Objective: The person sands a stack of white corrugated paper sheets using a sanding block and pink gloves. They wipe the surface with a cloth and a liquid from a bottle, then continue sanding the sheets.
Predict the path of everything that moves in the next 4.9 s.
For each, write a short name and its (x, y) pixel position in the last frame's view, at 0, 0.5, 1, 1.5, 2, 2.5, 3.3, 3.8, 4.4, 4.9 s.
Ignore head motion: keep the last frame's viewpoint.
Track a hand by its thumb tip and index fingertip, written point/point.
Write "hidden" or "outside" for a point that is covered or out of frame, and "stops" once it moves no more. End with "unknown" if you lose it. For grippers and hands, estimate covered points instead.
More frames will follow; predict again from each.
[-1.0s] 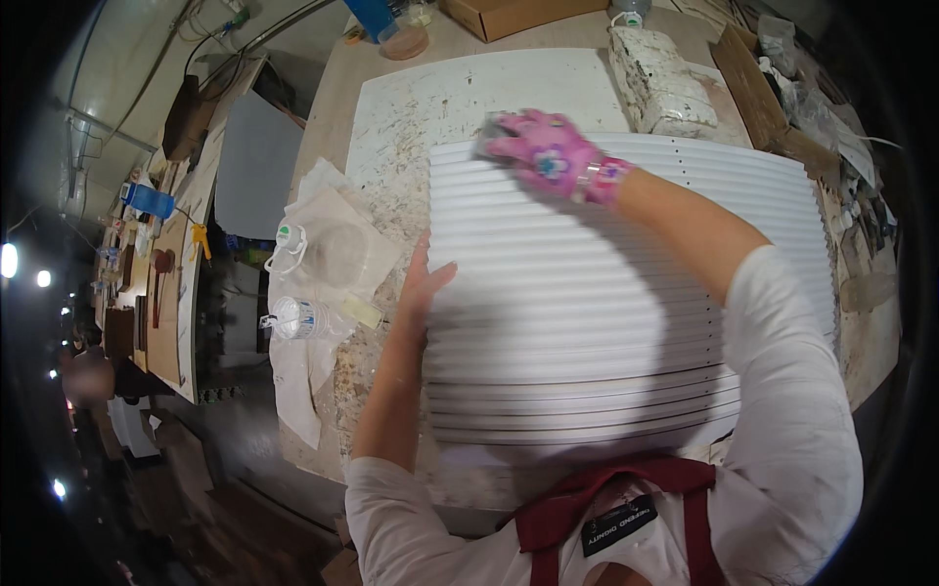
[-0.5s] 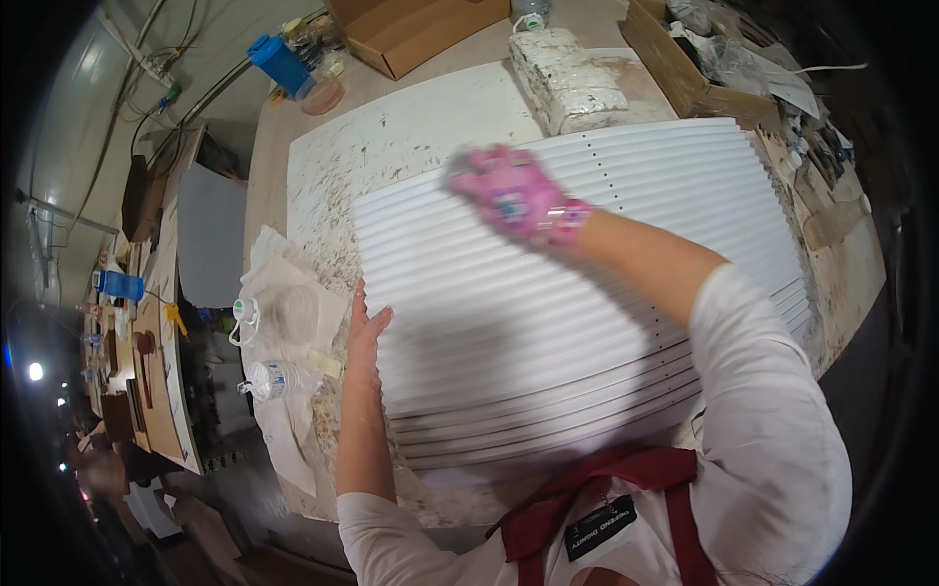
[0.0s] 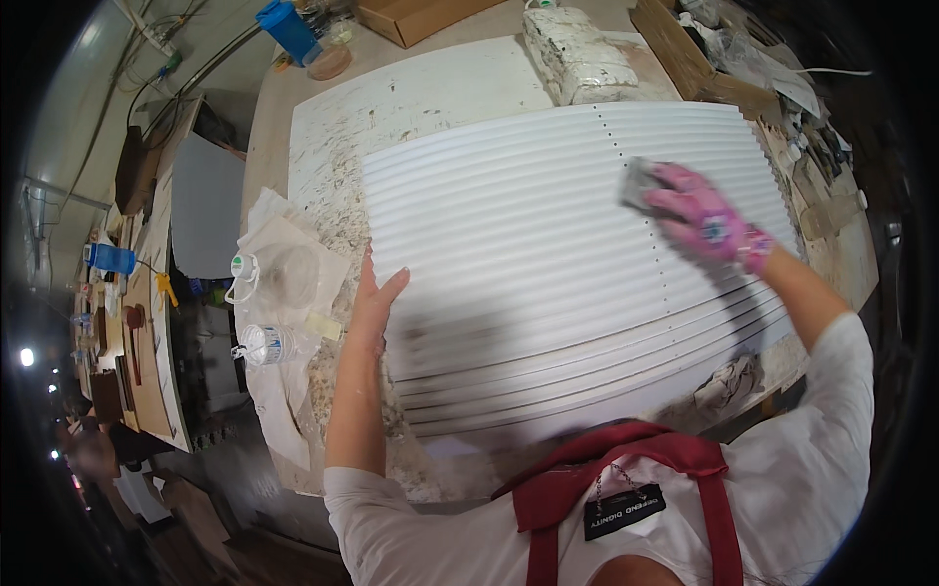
gray sanding block: (640, 185) (496, 167) (816, 241) (810, 265) stops
off-white wiping cloth: (728, 385) (728, 385) (728, 385) (734, 369) (508, 306) (554, 301) (762, 370) (830, 306) (820, 308) (825, 261)
left hand: (408, 269)/(375, 244) (386, 273)/(359, 252) (489, 309)/(479, 266) (717, 403)/(742, 387) (509, 357)/(494, 331) (541, 344)/(535, 317) (752, 327)/(741, 325) (835, 276)/(830, 273) (885, 305)/(881, 288) (820, 249)/(811, 248)
right hand: (668, 209)/(649, 181) (525, 194)/(497, 181) (815, 248)/(819, 233) (775, 292)/(785, 263) (754, 283)/(757, 254) (760, 287)/(762, 258) (776, 333)/(767, 322) (855, 309)/(846, 290) (817, 294)/(818, 262) (841, 283)/(845, 251)

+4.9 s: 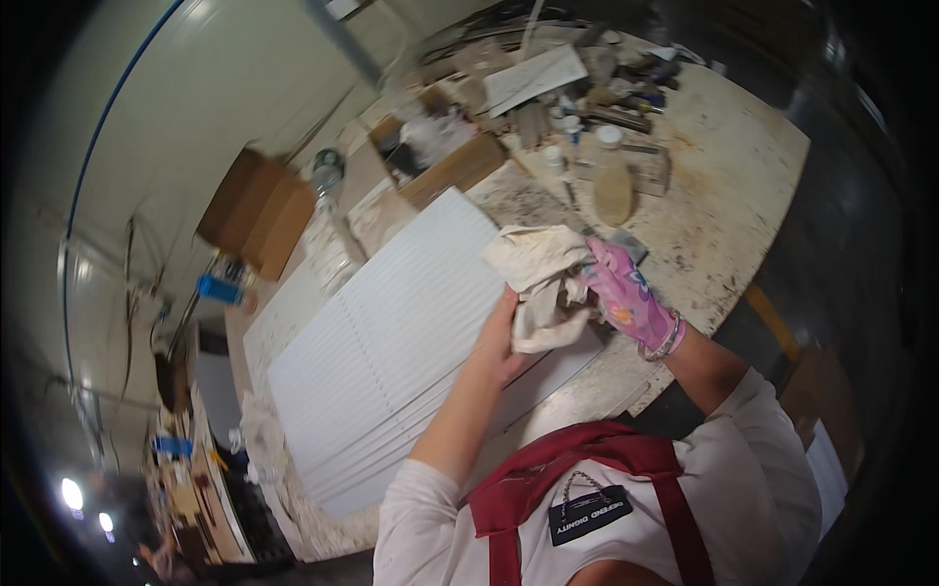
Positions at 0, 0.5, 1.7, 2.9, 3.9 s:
off-white wiping cloth: (543, 281) (504, 219) (538, 260) (506, 233) (336, 402)
plastic bottle of yellowish liquid: (612, 183) (618, 169) (635, 166) (628, 182) (608, 183)
left hand: (520, 279)/(541, 272) (463, 217)/(480, 209) (515, 262)/(534, 250) (468, 245)/(487, 224) (370, 406)/(363, 397)
right hand: (580, 286)/(571, 245) (601, 175)/(618, 144) (591, 226)/(573, 207) (622, 166)/(620, 147) (551, 334)/(544, 290)

